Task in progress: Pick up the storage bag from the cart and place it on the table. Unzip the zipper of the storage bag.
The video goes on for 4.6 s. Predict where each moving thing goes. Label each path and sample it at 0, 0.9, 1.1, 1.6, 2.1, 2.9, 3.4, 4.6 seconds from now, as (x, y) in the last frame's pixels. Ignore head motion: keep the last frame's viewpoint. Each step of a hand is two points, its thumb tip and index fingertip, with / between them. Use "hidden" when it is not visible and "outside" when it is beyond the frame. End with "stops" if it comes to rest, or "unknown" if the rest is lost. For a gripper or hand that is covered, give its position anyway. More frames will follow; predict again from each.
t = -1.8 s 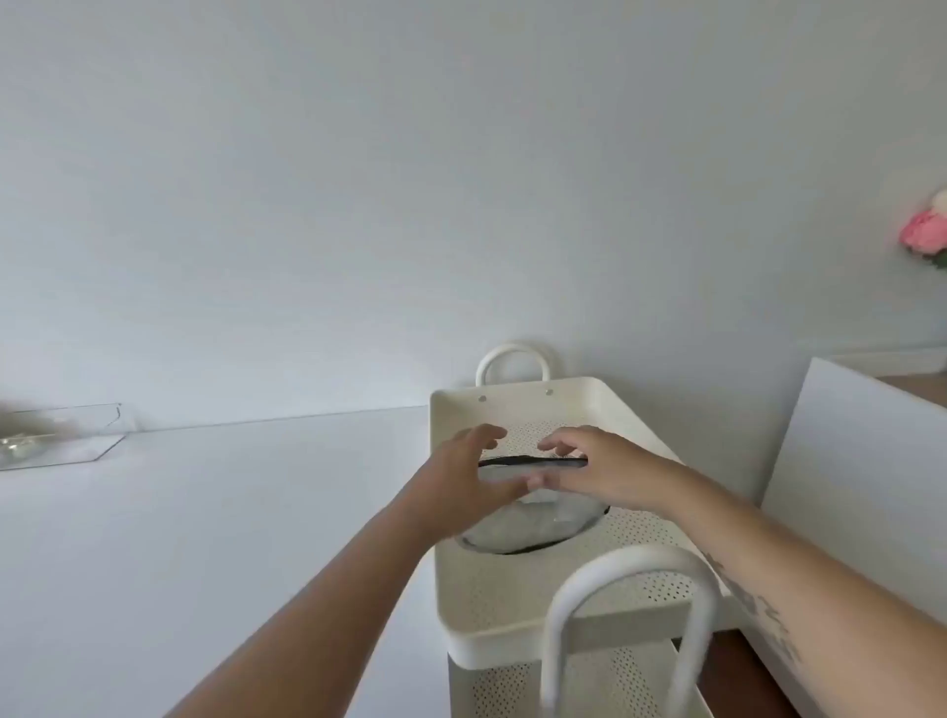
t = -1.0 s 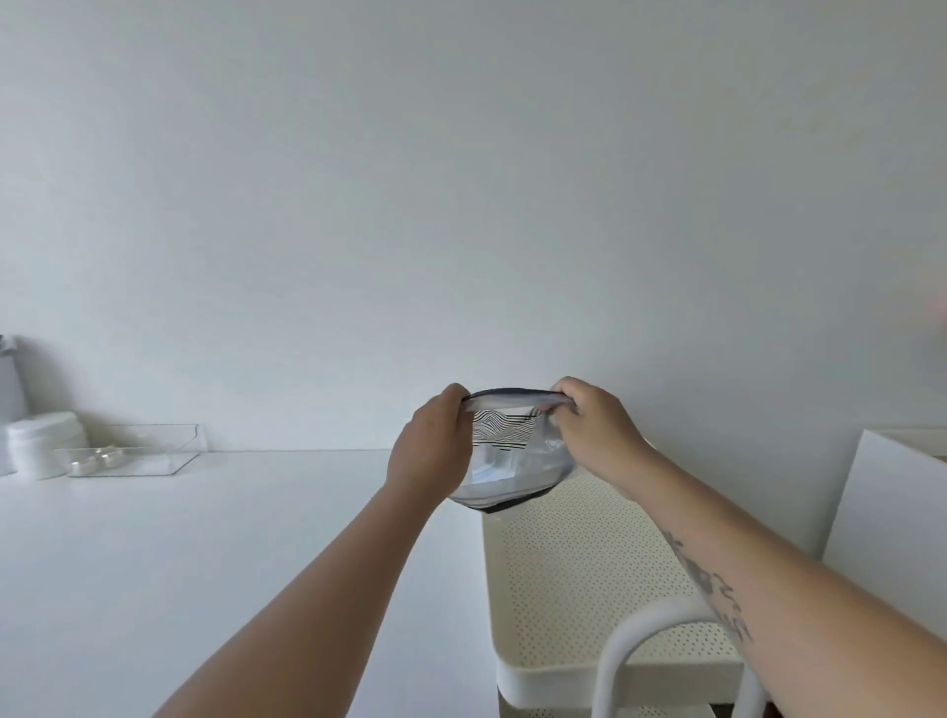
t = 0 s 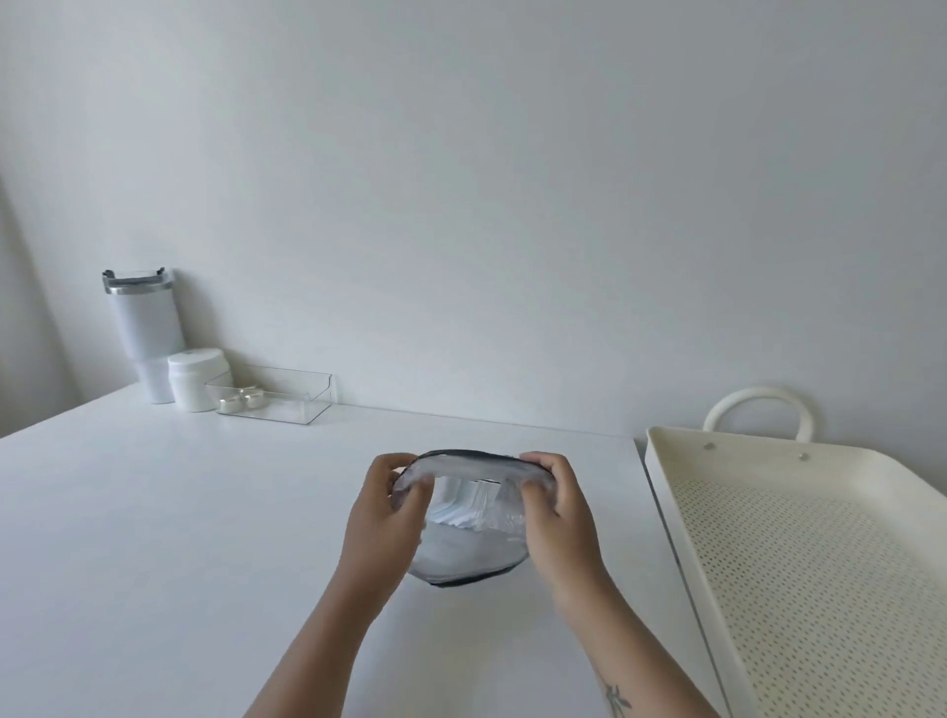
clear striped zip storage bag: (471, 517) (465, 511) (470, 507) (469, 512) (459, 512) (452, 499) (456, 491) (460, 485)
left hand: (426, 480)/(425, 475) (404, 485)/(419, 496) (417, 480)/(415, 502) (401, 492)/(382, 522) (382, 476)/(382, 473) (374, 473)/(379, 485) (393, 485)/(397, 482) (407, 481)/(407, 474)
right hand: (528, 482)/(516, 461) (512, 501)/(524, 514) (527, 495)/(542, 515) (535, 504)/(561, 527) (507, 503)/(515, 482) (482, 508)/(513, 458) (462, 547)/(461, 481) (473, 531)/(464, 510)

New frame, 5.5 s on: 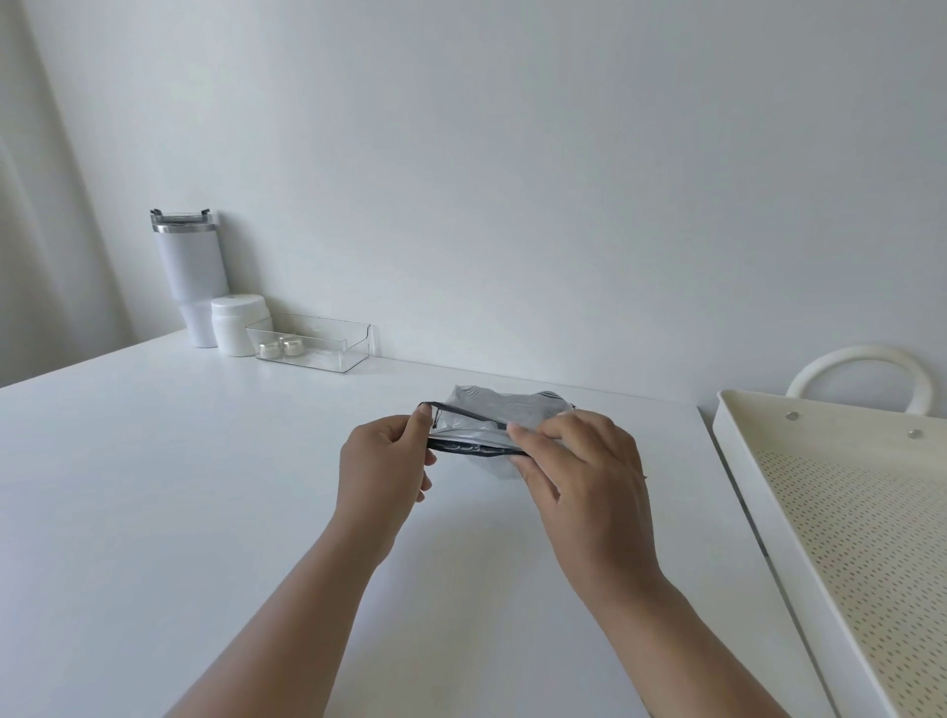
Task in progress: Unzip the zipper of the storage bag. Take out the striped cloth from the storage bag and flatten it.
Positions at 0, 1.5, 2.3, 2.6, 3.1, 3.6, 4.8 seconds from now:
clear striped zip storage bag: (490, 422) (514, 438) (472, 426) (471, 418) (480, 419) (495, 432) (480, 427)
left hand: (421, 404)/(436, 442) (420, 427)/(427, 423) (522, 521)/(511, 450) (502, 475)/(509, 472) (497, 477)/(504, 475) (514, 508)/(524, 500) (517, 482)/(506, 484)
right hand: (520, 461)/(521, 430) (620, 465)/(608, 457) (537, 490)/(513, 481) (546, 487)/(526, 441) (540, 469)/(535, 471) (583, 486)/(546, 474) (536, 472)/(532, 479)

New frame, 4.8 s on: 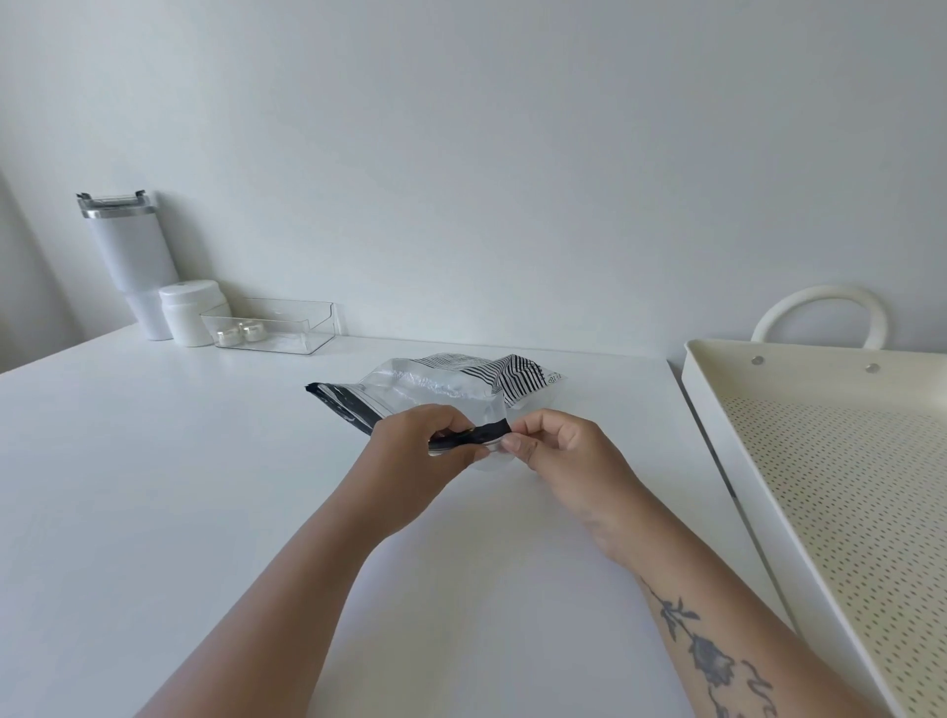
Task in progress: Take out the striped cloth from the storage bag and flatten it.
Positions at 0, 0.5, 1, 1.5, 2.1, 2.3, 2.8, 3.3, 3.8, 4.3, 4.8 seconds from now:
left hand: (485, 446)/(474, 450) (487, 443)/(482, 445) (492, 445)/(482, 442) (497, 445)/(487, 443) (488, 445)/(484, 442) (477, 438)/(478, 444) (483, 439)/(477, 438) (482, 434)/(480, 439) (467, 430)/(474, 441) (473, 433)/(479, 439) (482, 431)/(478, 435)
right hand: (504, 434)/(501, 442) (499, 437)/(497, 440) (499, 436)/(499, 441) (500, 434)/(494, 439) (502, 433)/(496, 438) (505, 432)/(498, 439) (507, 430)/(503, 436) (507, 426)/(503, 432) (501, 441)/(496, 426) (521, 436)/(523, 435) (519, 424)/(520, 431)

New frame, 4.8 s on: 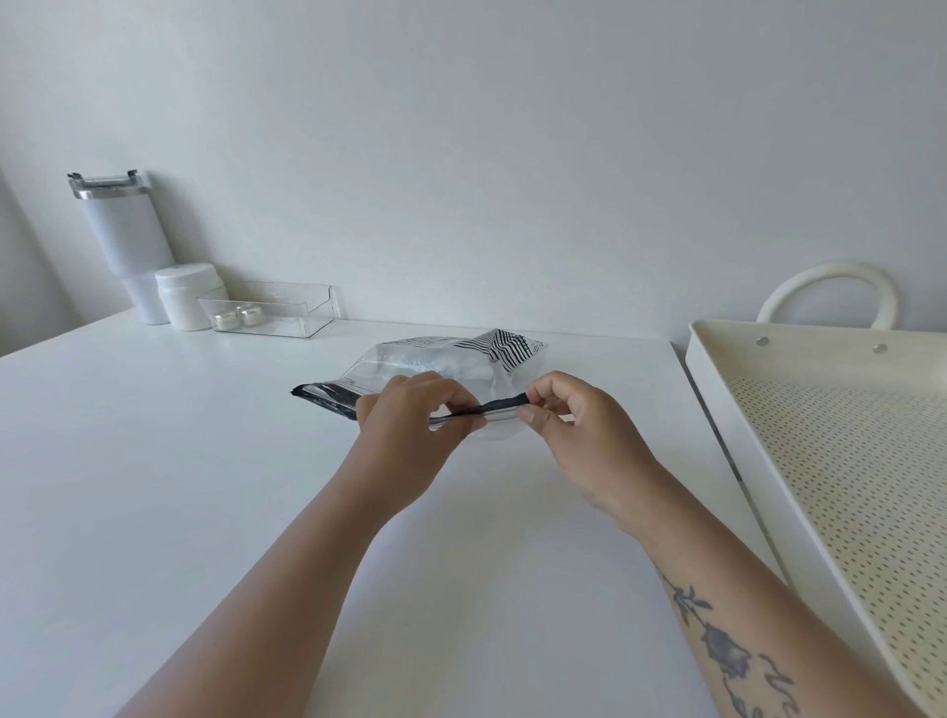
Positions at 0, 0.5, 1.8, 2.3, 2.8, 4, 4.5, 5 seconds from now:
clear striped zip storage bag: (438, 370) (449, 371) (465, 383) (471, 383) (471, 379) (479, 382) (486, 383) (492, 383)
left hand: (484, 411)/(479, 415) (484, 414)/(481, 412) (473, 427)/(470, 432) (476, 424)/(480, 433) (483, 422)/(489, 430) (478, 420)/(478, 428) (475, 425)/(476, 434) (466, 424)/(462, 434)
right hand: (520, 404)/(522, 411) (525, 410)/(518, 416) (532, 407)/(525, 420) (509, 409)/(506, 425) (511, 408)/(504, 419) (497, 419)/(496, 421) (493, 423)/(494, 425) (501, 423)/(499, 418)

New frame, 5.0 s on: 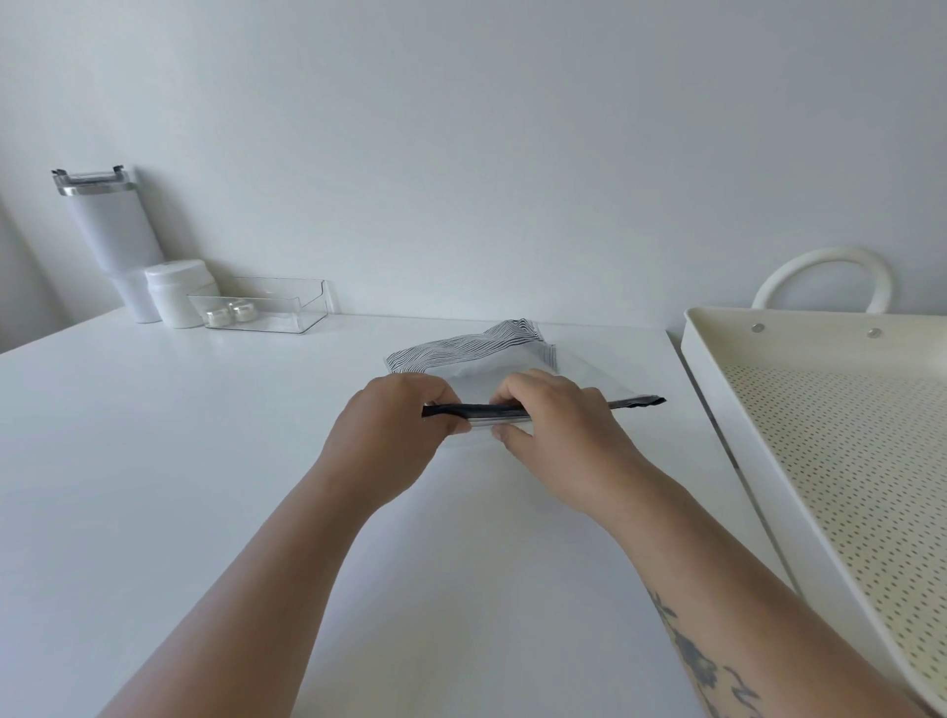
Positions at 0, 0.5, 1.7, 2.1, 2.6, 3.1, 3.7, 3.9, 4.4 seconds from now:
clear striped zip storage bag: (485, 373) (490, 371) (509, 364) (506, 364) (510, 361) (514, 361) (512, 362) (511, 362) (502, 357)
left hand: (460, 415)/(456, 425) (455, 411)/(448, 419) (466, 401)/(459, 411) (468, 396)/(463, 410) (465, 386)/(456, 404) (444, 365)/(449, 374) (462, 386)/(445, 371) (457, 410)/(457, 384) (469, 418)/(460, 385)
right hand: (495, 413)/(493, 408) (498, 407)/(496, 401) (495, 400)/(493, 402) (499, 390)/(498, 388) (498, 394)/(499, 393) (513, 391)/(531, 406) (527, 387)/(547, 402) (536, 388)/(537, 383) (497, 389)/(492, 389)

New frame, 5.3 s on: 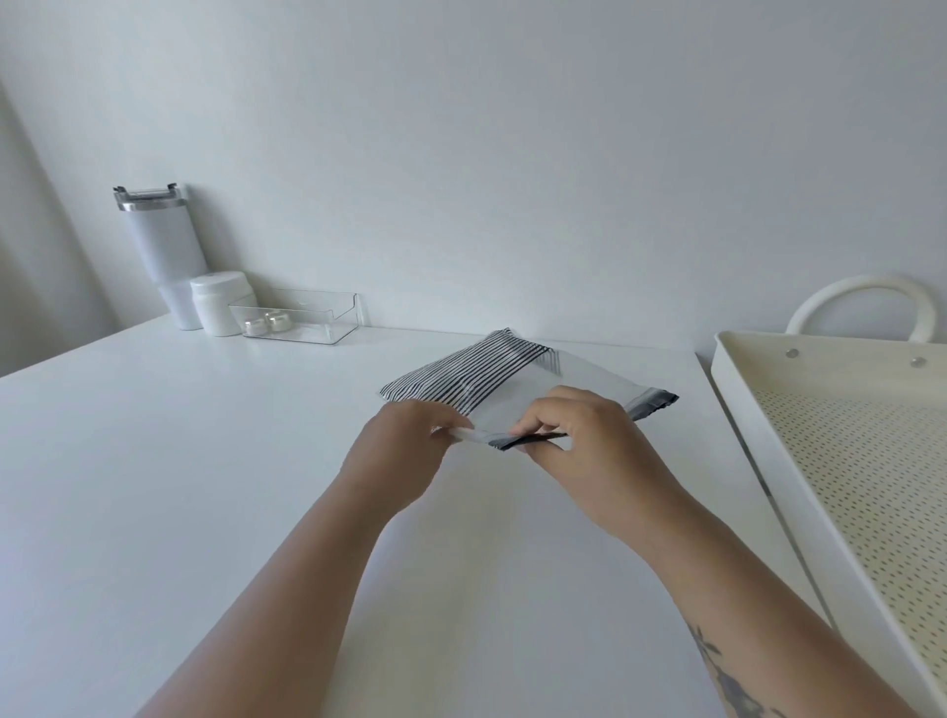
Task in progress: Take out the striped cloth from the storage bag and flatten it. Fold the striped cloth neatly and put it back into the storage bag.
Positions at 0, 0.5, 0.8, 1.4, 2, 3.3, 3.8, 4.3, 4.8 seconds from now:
clear striped zip storage bag: (518, 385) (519, 406) (513, 422) (488, 500) (507, 500) (523, 500) (527, 498) (466, 481) (426, 483)
left hand: (450, 427)/(474, 425) (490, 438)/(502, 417) (494, 453)/(499, 441) (476, 426)/(466, 389) (472, 434)/(484, 390) (458, 421)/(468, 397) (486, 415)/(482, 383) (512, 411)/(500, 392) (568, 440)/(543, 433)
right hand: (519, 442)/(512, 440) (475, 515)/(479, 478) (583, 415)/(595, 395) (566, 455)/(536, 433) (525, 442)/(513, 394) (480, 413)/(486, 382) (594, 426)/(597, 405) (575, 428)/(587, 419) (554, 427)/(550, 431)

